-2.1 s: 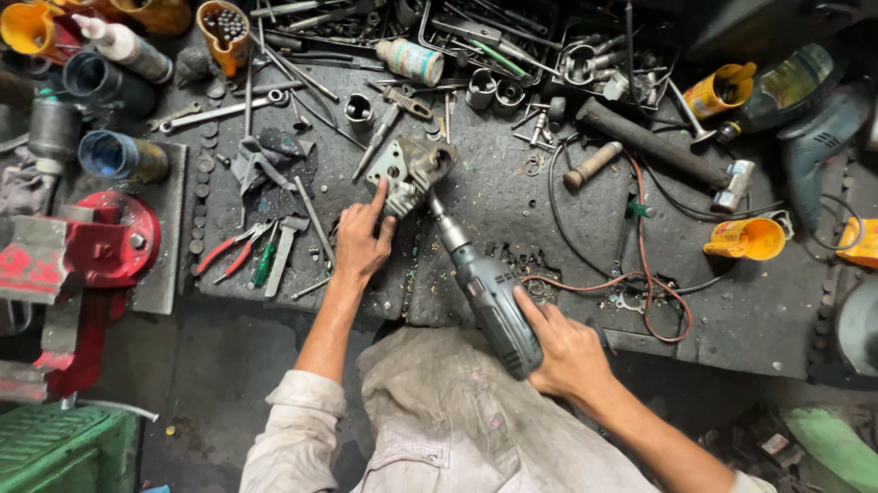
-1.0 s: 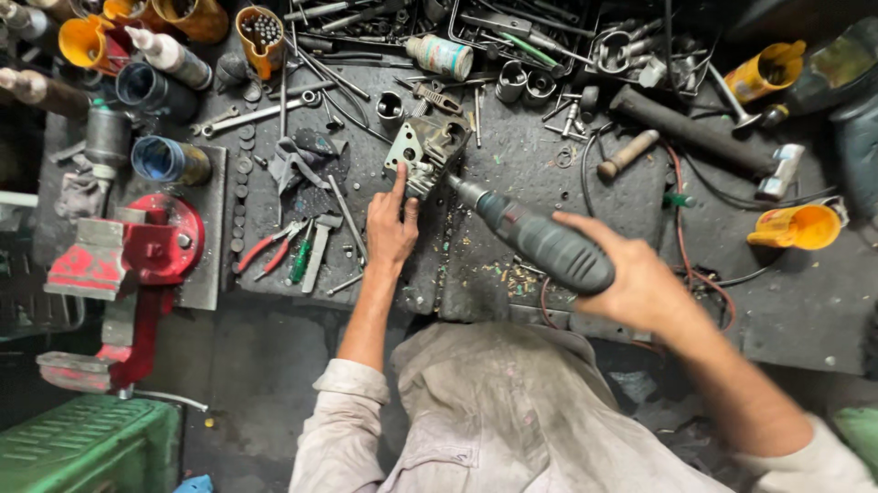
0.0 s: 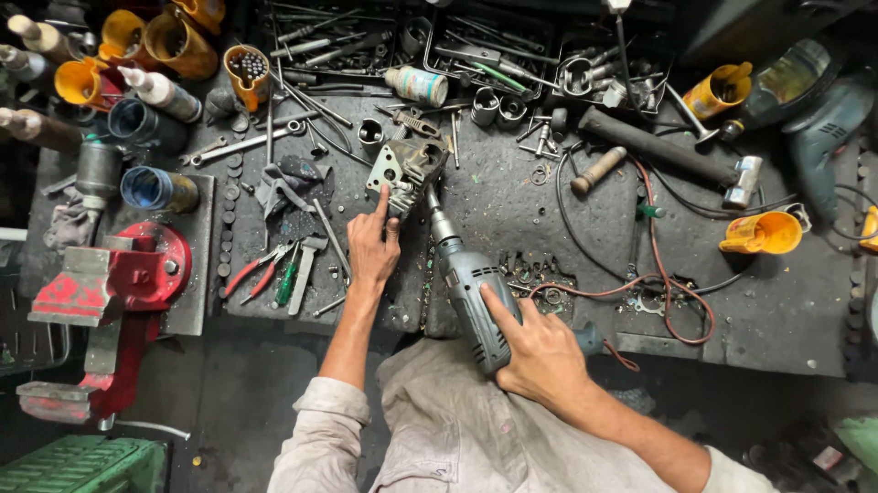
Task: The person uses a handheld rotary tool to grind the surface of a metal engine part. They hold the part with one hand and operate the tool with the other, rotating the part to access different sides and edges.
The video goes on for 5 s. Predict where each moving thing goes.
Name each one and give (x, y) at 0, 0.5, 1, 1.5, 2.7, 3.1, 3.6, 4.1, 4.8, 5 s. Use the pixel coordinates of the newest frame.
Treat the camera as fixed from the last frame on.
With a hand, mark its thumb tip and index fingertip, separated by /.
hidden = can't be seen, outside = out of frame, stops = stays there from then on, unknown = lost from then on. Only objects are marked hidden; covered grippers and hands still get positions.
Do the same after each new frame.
gray corded electric drill: (476, 299) (578, 279) (615, 288) (596, 297) (551, 269) (539, 262) (555, 271) (552, 252) (532, 276) (521, 285)
metal engine cylinder head with curved pipe: (407, 170) (404, 171) (410, 145) (426, 196) (429, 210) (429, 205) (431, 217) stops
left hand: (398, 217)/(385, 186) (395, 245)/(365, 218) (368, 183)/(356, 164) (466, 167)/(473, 133) (434, 185)/(439, 175) (430, 177)/(436, 165) (438, 191)/(442, 179) stops
right hand: (509, 363)/(487, 283) (596, 349)/(593, 282) (627, 358)/(613, 312) (617, 367)/(599, 324) (604, 328)/(562, 246) (591, 322)/(550, 234) (610, 331)/(568, 252) (615, 309)/(555, 226) (583, 338)/(535, 240) (568, 348)/(526, 245)

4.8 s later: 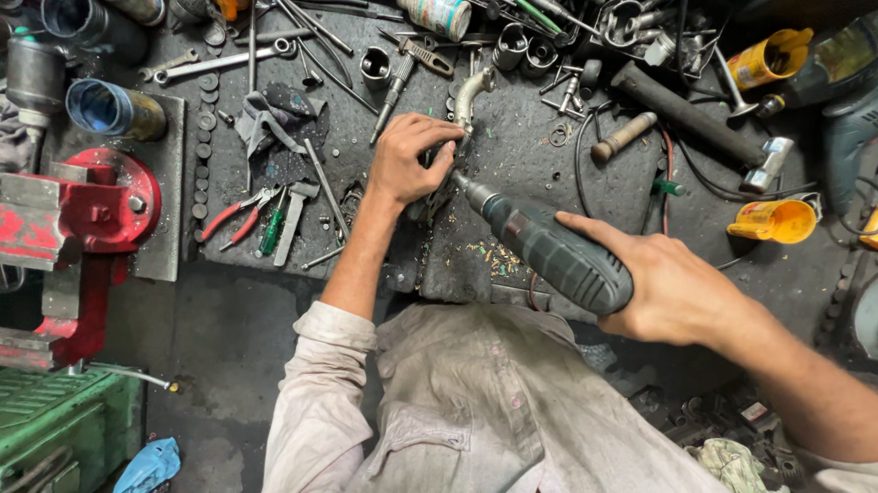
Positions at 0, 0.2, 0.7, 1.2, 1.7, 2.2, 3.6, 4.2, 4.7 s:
gray corded electric drill: (551, 252) (540, 261) (512, 288) (605, 292) (536, 274) (546, 279) (582, 271) (569, 265) (564, 268)
right hand: (599, 323)/(559, 212) (583, 332)/(550, 217) (555, 356)/(528, 258) (619, 363)/(604, 322) (557, 339)/(563, 263) (568, 346)/(569, 260) (616, 336)/(583, 307) (590, 330)/(575, 292) (588, 333)/(576, 261)

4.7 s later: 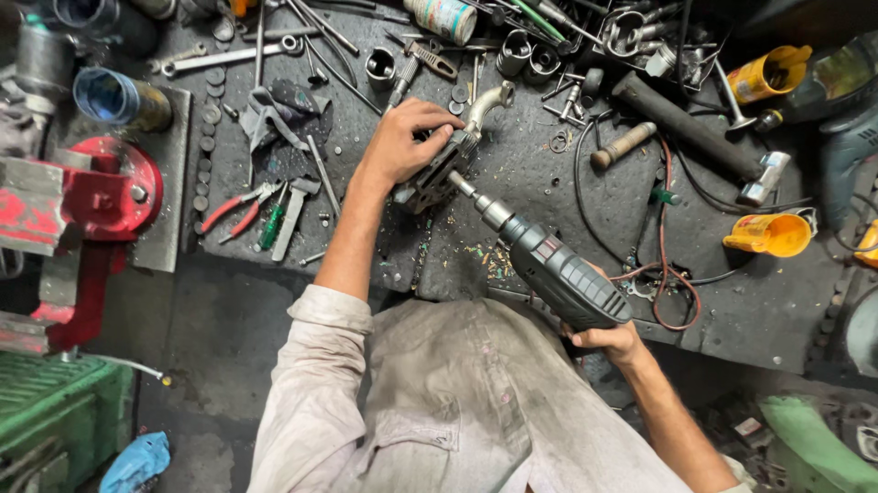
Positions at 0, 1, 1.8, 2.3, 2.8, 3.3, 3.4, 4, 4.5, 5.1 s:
gray corded electric drill: (560, 274) (553, 286) (567, 265) (536, 266) (537, 270) (569, 309) (560, 308) (571, 273) (550, 275) (544, 288)
left hand: (449, 131)/(457, 123) (450, 140)/(460, 130) (454, 146)/(466, 136) (456, 147)/(468, 137) (457, 141)/(468, 133) (449, 136)/(462, 126) (446, 139)/(463, 128) (452, 142)/(469, 135) (454, 147)/(467, 140) (452, 135)/(458, 128)
right hand: (582, 339)/(572, 267) (574, 352)/(553, 319) (609, 332)/(579, 262) (581, 334)/(544, 220) (580, 338)/(555, 235) (597, 382)/(582, 313) (587, 377)/(578, 303) (605, 338)/(587, 266) (587, 354)/(568, 247) (573, 354)/(569, 274)

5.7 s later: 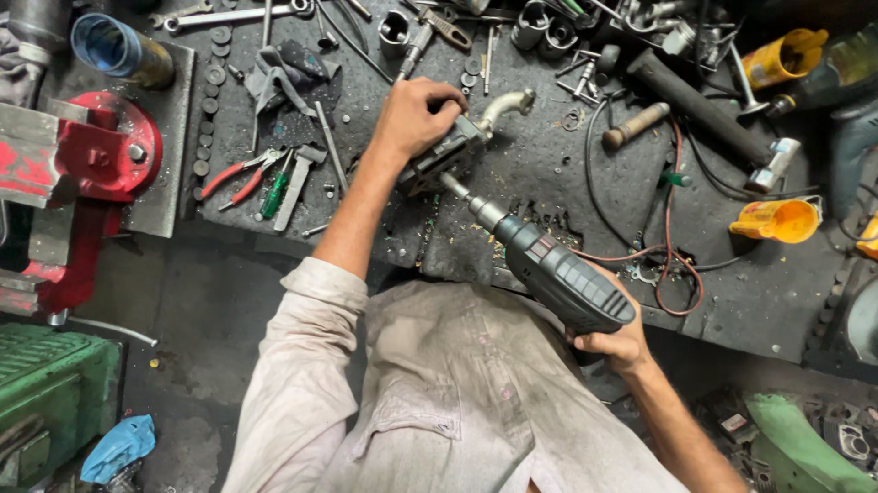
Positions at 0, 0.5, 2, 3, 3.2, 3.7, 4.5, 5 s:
gray corded electric drill: (557, 275) (564, 260) (563, 267) (560, 263) (536, 274) (567, 269) (537, 283) (568, 263)
left hand: (455, 105)/(461, 100) (464, 112)/(466, 105) (450, 108)/(453, 100) (458, 113)/(460, 110) (458, 109)/(460, 106) (447, 103)/(451, 97) (447, 98)/(451, 82) (456, 106)/(459, 90)
right hand: (587, 345)/(577, 268) (606, 338)/(588, 244) (595, 331)/(581, 258) (604, 342)/(576, 230) (576, 342)/(552, 239) (585, 346)/(596, 260) (555, 349)/(562, 266) (603, 339)/(588, 241)

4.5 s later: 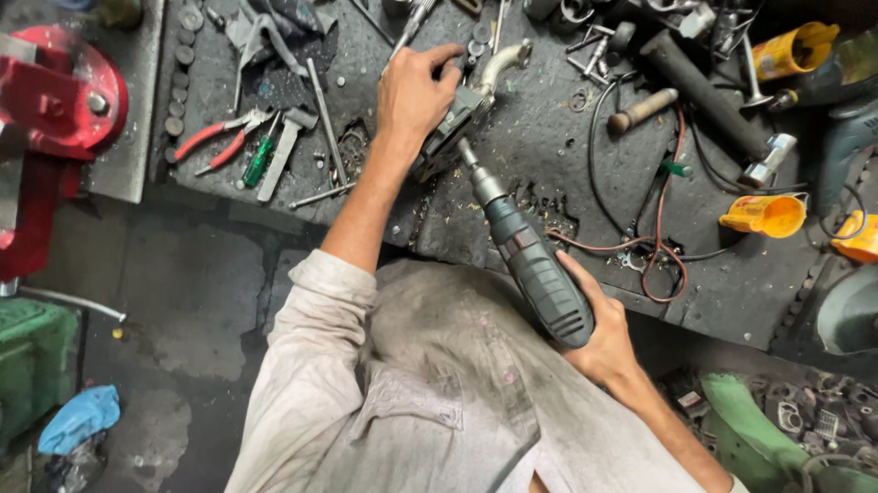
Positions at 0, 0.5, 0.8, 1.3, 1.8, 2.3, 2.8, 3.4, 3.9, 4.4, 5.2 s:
gray corded electric drill: (535, 267) (568, 248) (595, 218) (573, 277) (602, 289) (606, 232) (649, 121) (495, 147) (548, 202) (691, 332) (567, 317)
left hand: (452, 66)/(456, 48) (461, 75)/(465, 57) (459, 69)/(462, 55) (490, 42)/(468, 38) (427, 49)/(422, 21) (433, 85)/(435, 61) (444, 93)/(453, 84) (443, 100)/(438, 79) (439, 103)/(439, 89) (409, 83)/(427, 82) (470, 64)/(448, 47)
right hand: (549, 334)/(561, 251) (598, 326)/(591, 227) (639, 289)/(602, 194) (594, 349)/(592, 268) (607, 356)/(597, 317) (636, 302)/(636, 215) (703, 188)/(624, 109) (574, 164)/(514, 121) (567, 257)/(571, 174) (672, 413)/(736, 349) (565, 384)/(592, 316)

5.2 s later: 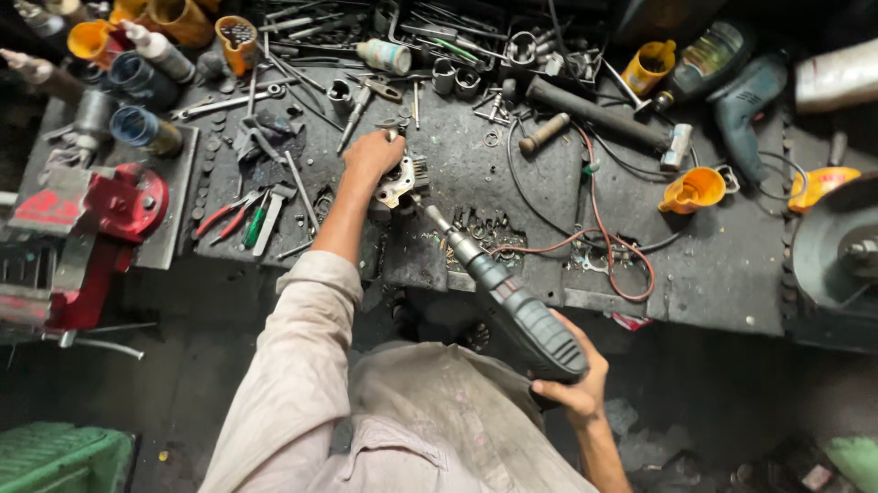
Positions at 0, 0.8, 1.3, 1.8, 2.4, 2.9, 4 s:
gray corded electric drill: (524, 318) (480, 284) (472, 281) (440, 189) (471, 247) (470, 314) (421, 299)
metal engine cylinder head with curved pipe: (401, 179) (405, 180) (410, 186) (412, 193) (415, 194) (417, 190) (415, 179)
left hand: (402, 136)/(391, 132) (402, 136)/(393, 130) (409, 137)/(397, 141) (412, 134)/(398, 142) (416, 134)/(405, 140) (428, 133)/(406, 134) (433, 124)/(405, 126)
right hand: (535, 384)/(552, 315) (496, 346)/(505, 288) (478, 335)/(496, 268) (470, 241)/(459, 178) (489, 315)/(489, 238) (467, 371)/(470, 323) (408, 363)/(446, 307)

